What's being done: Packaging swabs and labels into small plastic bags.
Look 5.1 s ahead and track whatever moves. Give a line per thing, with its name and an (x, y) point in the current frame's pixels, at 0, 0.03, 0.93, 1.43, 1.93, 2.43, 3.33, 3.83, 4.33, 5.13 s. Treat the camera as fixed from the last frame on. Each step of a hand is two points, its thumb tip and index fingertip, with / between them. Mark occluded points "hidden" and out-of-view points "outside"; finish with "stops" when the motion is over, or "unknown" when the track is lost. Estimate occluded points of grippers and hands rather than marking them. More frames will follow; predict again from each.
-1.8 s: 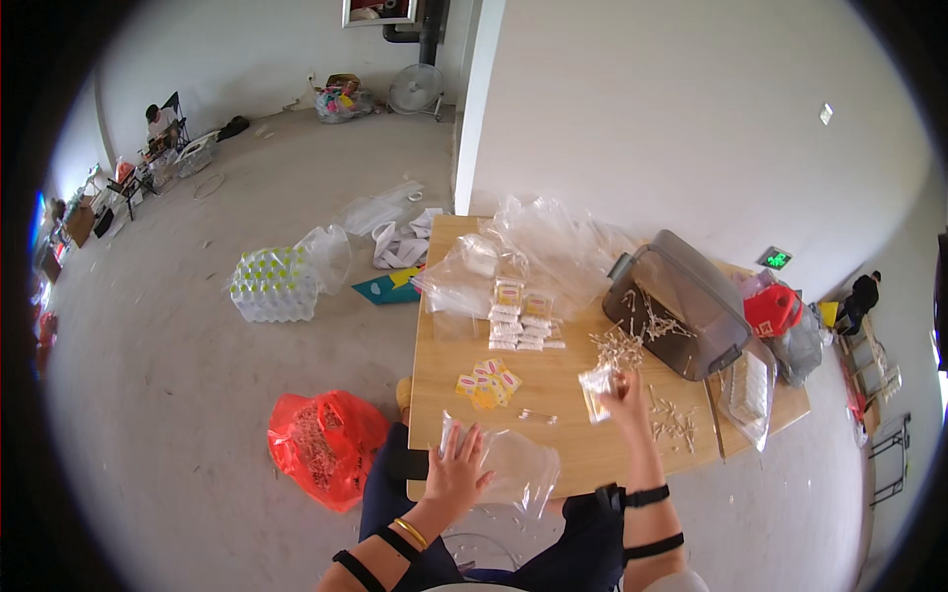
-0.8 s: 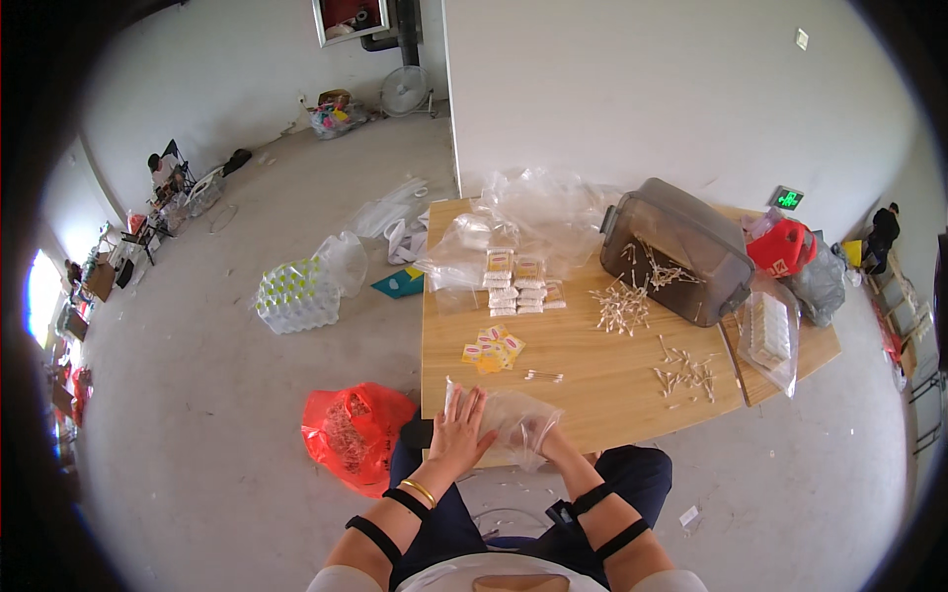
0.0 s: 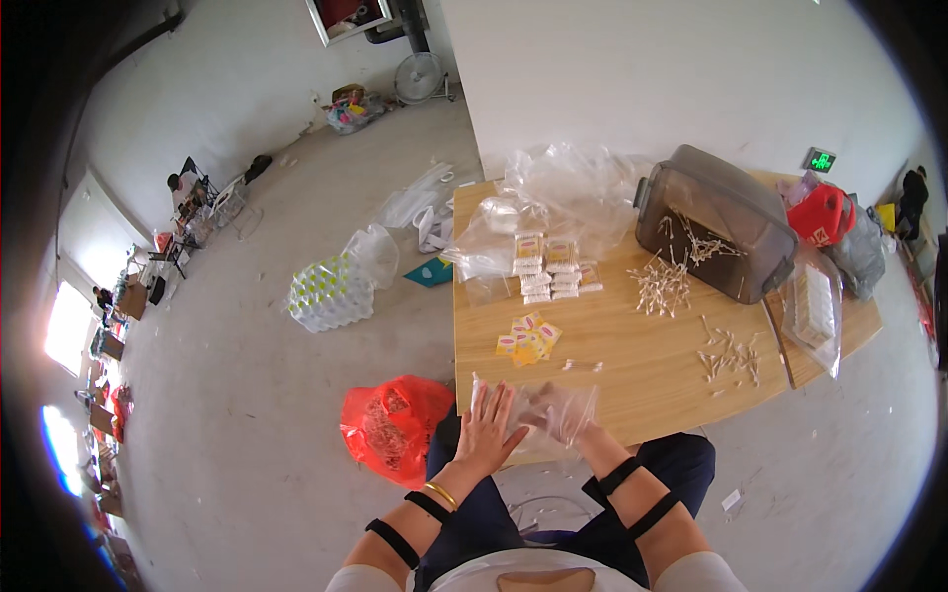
large clear zip bag: (535, 411) (536, 411) (532, 421) (535, 419) (559, 409) (548, 413) stops
first bunch of swab packets: (526, 411) (526, 411) (488, 410) (505, 406) hidden hidden hidden hidden hidden hidden
second bunch of swab packets: (529, 252) (529, 252) (529, 252) (529, 252) (529, 252) (529, 252) (543, 244) (530, 260) (529, 283) (657, 401)
left hand: (526, 431)/(508, 388) (529, 429)/(512, 386) (550, 422)/(559, 408) (519, 418)/(499, 371) (530, 421)/(531, 381) (537, 424)/(541, 388) (548, 429)/(549, 390) (547, 428)/(548, 389) (547, 426)/(547, 387) (536, 421)/(540, 384)
right hand: (525, 422)/(518, 398) (528, 420)/(523, 397) (521, 422)/(520, 397) (518, 427)/(525, 391) (528, 407)/(528, 398) (621, 384)/(620, 386) (542, 255)/(571, 247) (536, 273)/(556, 261) (544, 296)/(554, 277) (664, 409)/(675, 391)

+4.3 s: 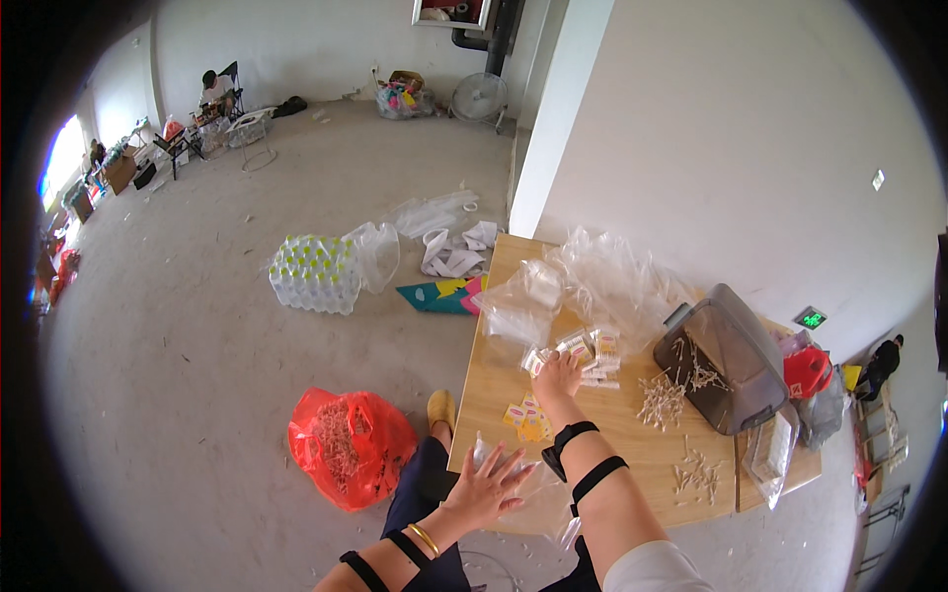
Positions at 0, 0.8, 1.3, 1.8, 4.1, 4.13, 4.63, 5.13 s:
large clear zip bag: (530, 491) (530, 491) (522, 491) (509, 490) (504, 491) (506, 490) (497, 487) (491, 486)
second bunch of swab packets: (538, 361) (627, 499) (573, 514) (508, 491) (495, 477) (497, 477) (490, 473) (481, 469)
left hand: (523, 502)/(532, 466) (513, 496)/(526, 462) (502, 494)/(515, 460) (504, 508)/(514, 464) (497, 496)/(495, 450) (497, 496)/(494, 449) (487, 488)/(496, 449) (469, 461)/(441, 417)
right hand: (540, 374)/(555, 359) (623, 506)/(637, 492) (558, 510)/(565, 502) (492, 507)/(492, 482) (485, 497)/(485, 486) (485, 497)/(484, 487) (489, 500)/(489, 489) (496, 503)/(491, 476)

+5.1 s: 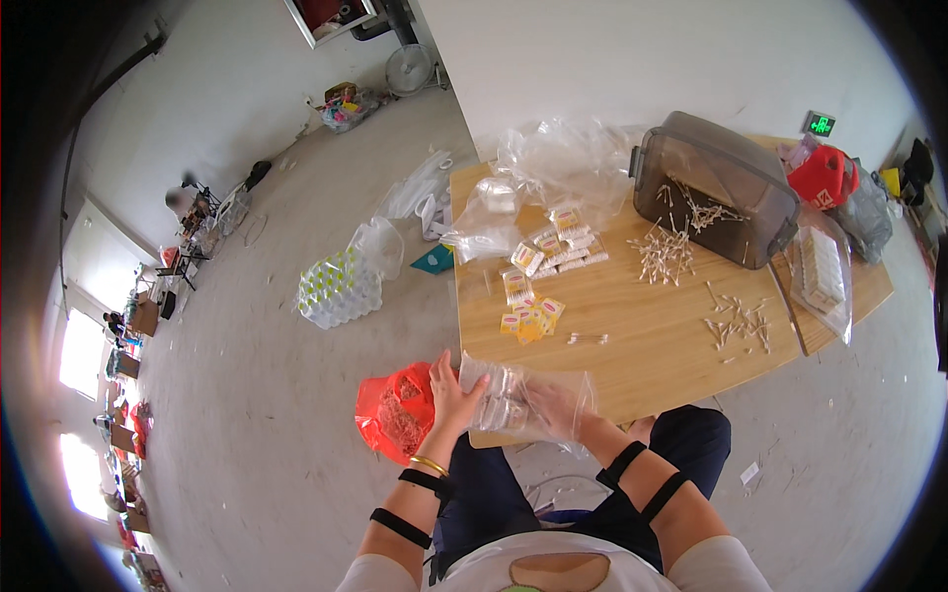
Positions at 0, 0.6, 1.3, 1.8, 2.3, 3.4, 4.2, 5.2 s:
third bunch of swab packets: (517, 287) (517, 287) (517, 287) (517, 287) (517, 287) (526, 275) (652, 361) (540, 391)
left hand: (492, 381)/(455, 351) (514, 400)/(489, 353) (526, 408)/(509, 359) (514, 397)/(523, 365) (528, 405)/(529, 370) (541, 406)/(535, 371) (535, 402)/(532, 366) (529, 405)/(519, 362)
right hand: (535, 415)/(521, 389) (525, 417)/(519, 390) (526, 421)/(525, 402) (566, 404)/(559, 398) (565, 282)/(569, 274) (527, 293)/(553, 263) (652, 375)/(663, 341) (533, 392)/(531, 386)

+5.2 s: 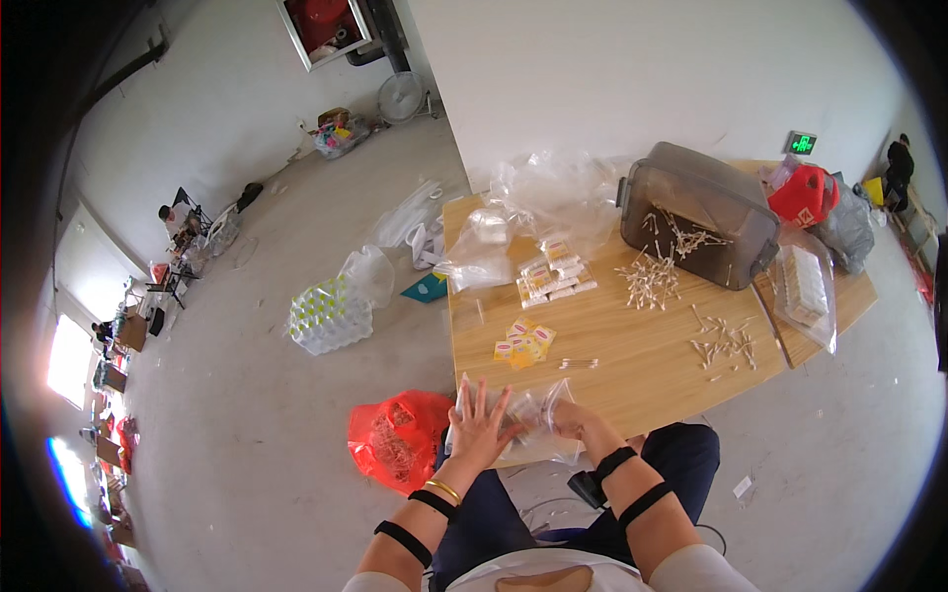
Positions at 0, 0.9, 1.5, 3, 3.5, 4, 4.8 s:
third bunch of swab packets: (530, 416) (519, 418) (514, 418) (512, 422) (511, 419) hidden hidden
right hand: (524, 416)/(521, 411) (516, 419)/(521, 400) (517, 431)/(514, 400) (513, 420)/(518, 408) (511, 421)/(510, 406) (590, 367)/(584, 369) (554, 265)/(569, 254)

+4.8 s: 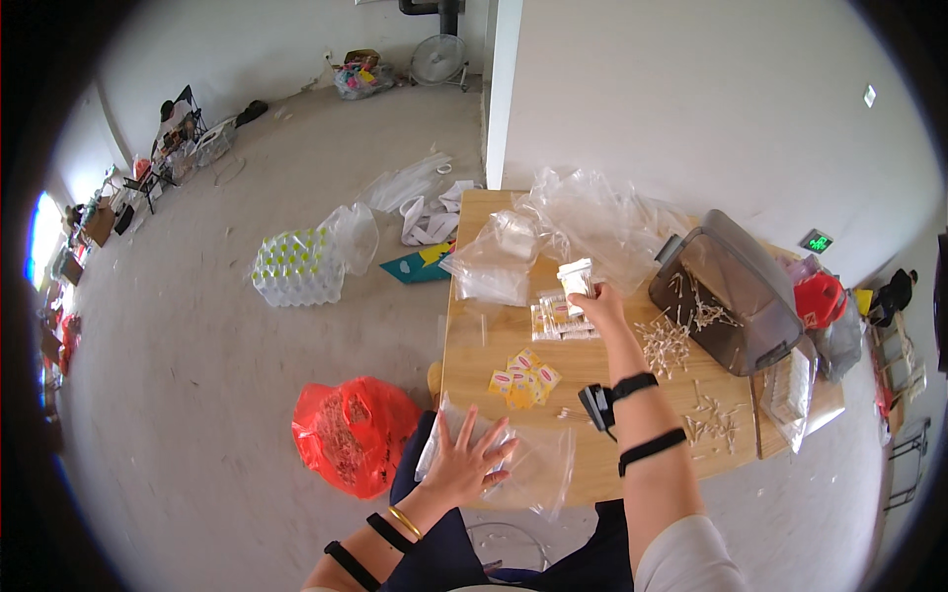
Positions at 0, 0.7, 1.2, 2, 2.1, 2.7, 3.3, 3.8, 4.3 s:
large clear zip bag: (501, 460) (501, 460) (495, 458) (488, 454) (488, 454) (493, 451) (487, 443) (480, 451) (479, 455)
fourth bunch of swab packets: (576, 281) (607, 462) (567, 493) (605, 476) (604, 476) (555, 492) (527, 468) (510, 470) (493, 467)
right hand: (567, 300)/(583, 290) (589, 462)/(608, 447) (546, 477)/(556, 462) (585, 463)/(601, 454) (585, 464)/(599, 454) (542, 468)/(545, 461) (506, 479)/(501, 458) (485, 476)/(479, 448) (481, 469)/(481, 444)

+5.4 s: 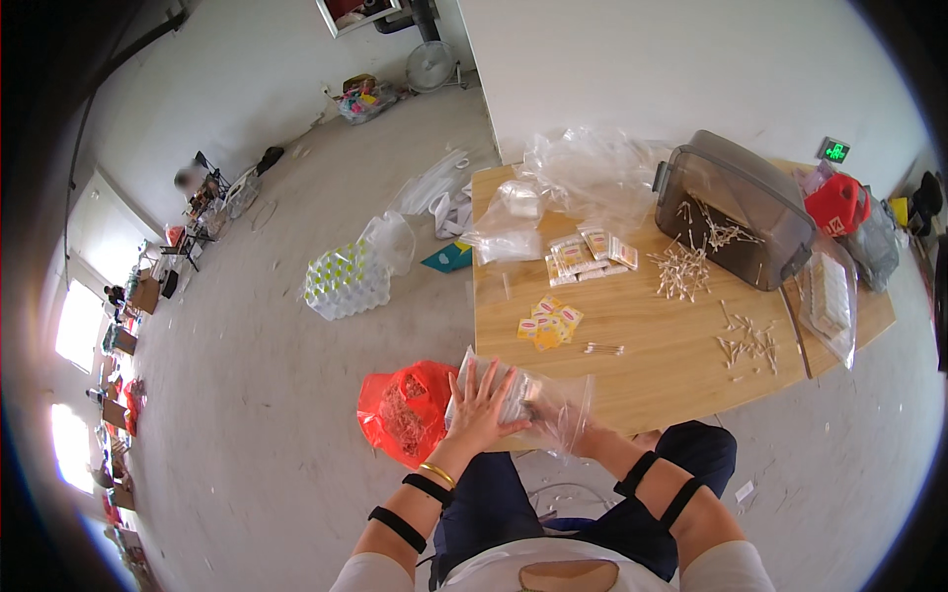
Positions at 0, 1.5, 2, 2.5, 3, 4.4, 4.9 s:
fifth bunch of swab packets: (621, 253) (621, 253) (612, 253) (610, 269) (623, 399) (545, 397) (556, 395)
left hand: (530, 426)/(510, 368) (526, 417)/(531, 387) (527, 425)/(531, 396) (536, 421)/(536, 391) (540, 411)/(538, 380) (549, 411)/(531, 367) (553, 416)/(549, 376)
right hand: (543, 433)/(529, 415) (636, 278)/(635, 269) (616, 265)/(621, 260) (611, 271)/(623, 259) (621, 410)/(637, 394) (547, 393)/(545, 375) (548, 386)/(548, 381)

